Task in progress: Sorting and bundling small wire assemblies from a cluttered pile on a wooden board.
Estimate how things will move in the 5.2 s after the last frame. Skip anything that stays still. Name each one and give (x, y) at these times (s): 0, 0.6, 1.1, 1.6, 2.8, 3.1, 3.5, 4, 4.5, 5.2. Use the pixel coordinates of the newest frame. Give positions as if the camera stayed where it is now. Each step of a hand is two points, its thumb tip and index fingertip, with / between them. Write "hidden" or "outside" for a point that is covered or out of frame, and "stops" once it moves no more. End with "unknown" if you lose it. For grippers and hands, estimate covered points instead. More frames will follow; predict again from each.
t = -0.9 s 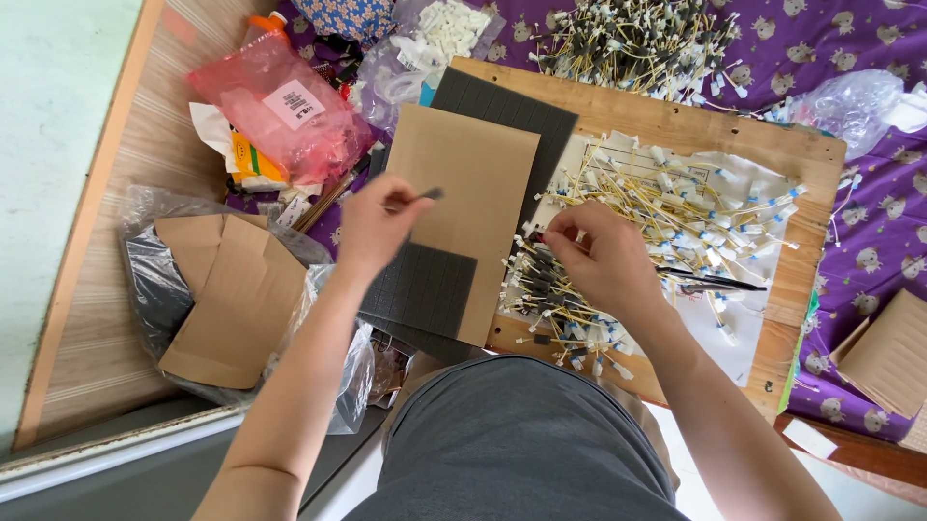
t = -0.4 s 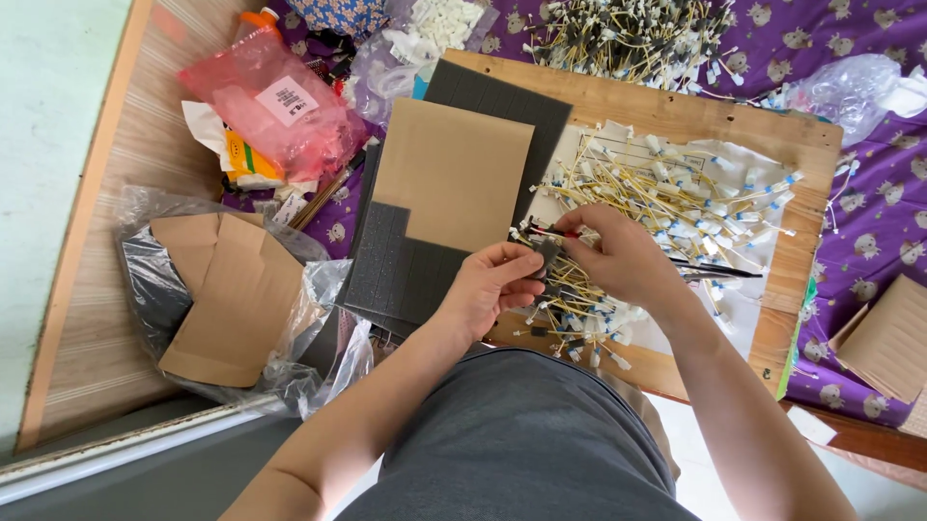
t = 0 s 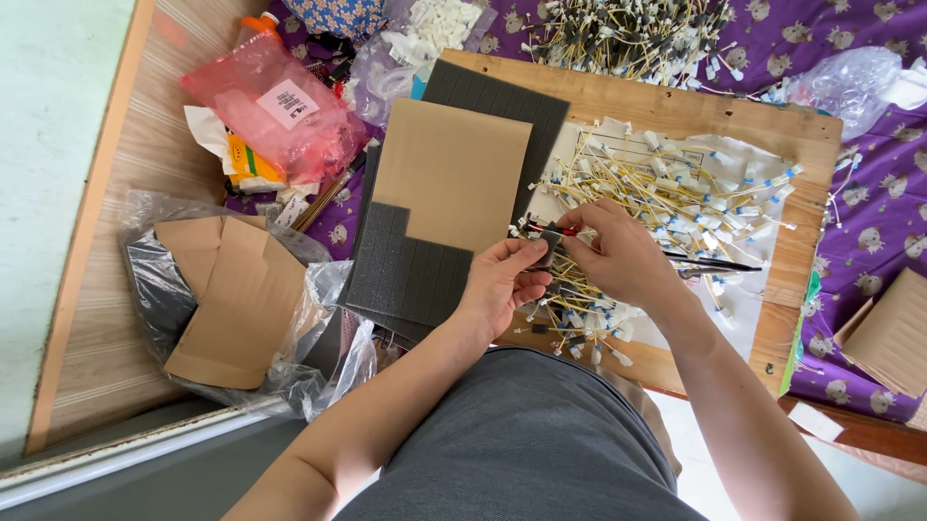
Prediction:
small dark gray foam square: (547, 246) (547, 234) (546, 249) (559, 275) hidden hidden hidden hidden hidden hidden
single yellow wire with white connectors: hidden (548, 253) (544, 259) (540, 273) hidden hidden hidden hidden hidden hidden
bunch of yellow wires with white connectors: hidden hidden hidden hidden (623, 188) (625, 146) (734, 106) (652, 130) (652, 155) (656, 157)
left hand: (542, 242)/(537, 249) (492, 205)/(553, 231) (517, 226)/(535, 206) (555, 293)/(549, 224) (462, 221)/(468, 216) (457, 220)/(462, 216) (489, 216)/(495, 205) (646, 151)/(624, 110) (621, 92)/(609, 105) (629, 188)/(644, 179)
right hand: (568, 242)/(562, 232) (565, 256)/(572, 260) (571, 265)/(570, 263) (567, 277)/(560, 286) (604, 192)/(617, 190) (612, 145)/(615, 162) (717, 86)/(677, 121) (632, 136)/(624, 146) (632, 122)/(604, 143) (647, 129)/(626, 142)

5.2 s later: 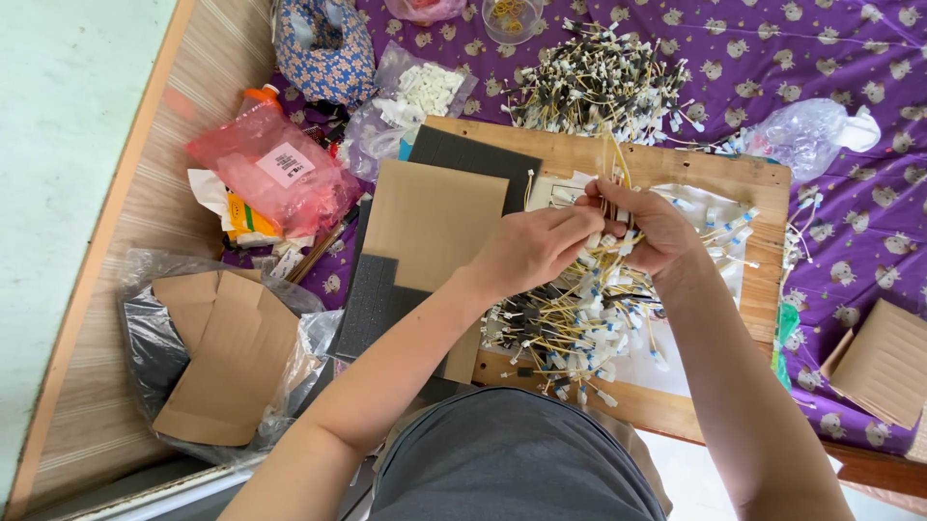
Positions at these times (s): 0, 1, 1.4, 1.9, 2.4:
bunch of yellow wires with white connectors: (613, 205) (599, 206) (595, 228) stops
left hand: (588, 235)/(600, 227) (590, 202)/(578, 219) (594, 151)/(610, 126) (578, 127)/(575, 83) (547, 156)/(552, 164)
right hand: (605, 181)/(588, 192) (584, 170)/(567, 187) (573, 193)/(563, 217) (564, 225)/(544, 227) (562, 228)/(540, 230)

